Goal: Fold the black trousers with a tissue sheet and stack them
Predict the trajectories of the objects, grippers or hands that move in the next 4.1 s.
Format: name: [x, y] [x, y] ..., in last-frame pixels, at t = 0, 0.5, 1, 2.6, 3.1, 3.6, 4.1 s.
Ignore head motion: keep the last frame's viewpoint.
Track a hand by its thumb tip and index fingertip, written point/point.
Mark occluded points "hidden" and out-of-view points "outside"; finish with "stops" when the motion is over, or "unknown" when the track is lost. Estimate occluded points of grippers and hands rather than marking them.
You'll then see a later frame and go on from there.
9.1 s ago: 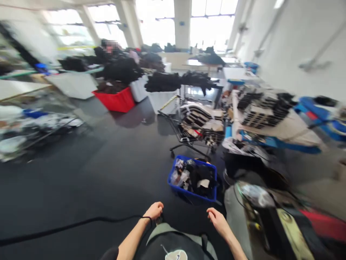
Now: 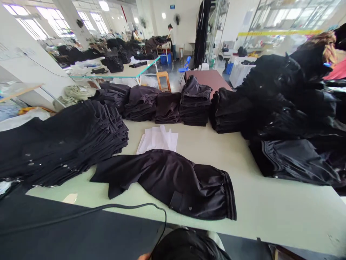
black cargo trousers: [170, 181] [170, 181] [174, 190] [192, 194] [193, 188] [197, 190] [195, 189]

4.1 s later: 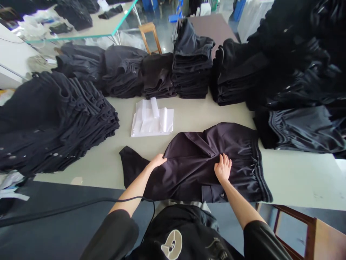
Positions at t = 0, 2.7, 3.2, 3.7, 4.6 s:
black cargo trousers: [194, 166] [184, 165] [185, 165] [183, 166] [178, 161]
left hand: [166, 160]/[164, 160] [117, 172]/[114, 170] unknown
right hand: [218, 164]/[220, 155] [217, 165]/[221, 156] [217, 166]/[221, 155] [218, 165]/[221, 155] [250, 158]/[253, 159]

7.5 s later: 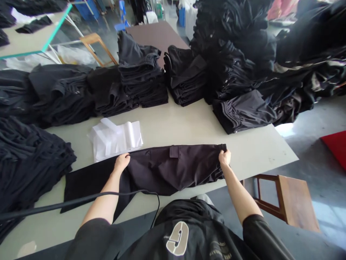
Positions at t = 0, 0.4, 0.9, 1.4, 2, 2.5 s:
black cargo trousers: [159, 168] [161, 169] [178, 175] [181, 179] [164, 185] [164, 182]
left hand: [129, 157]/[131, 155] [132, 157]/[134, 156] [151, 172]/[149, 169] [128, 215]/[129, 214] [80, 202]/[83, 199] [82, 191]/[85, 189]
right hand: [222, 150]/[221, 148] [214, 152]/[225, 147] [231, 146]/[238, 141] [176, 160]/[174, 158] [172, 160]/[170, 158] [166, 158]/[166, 157]

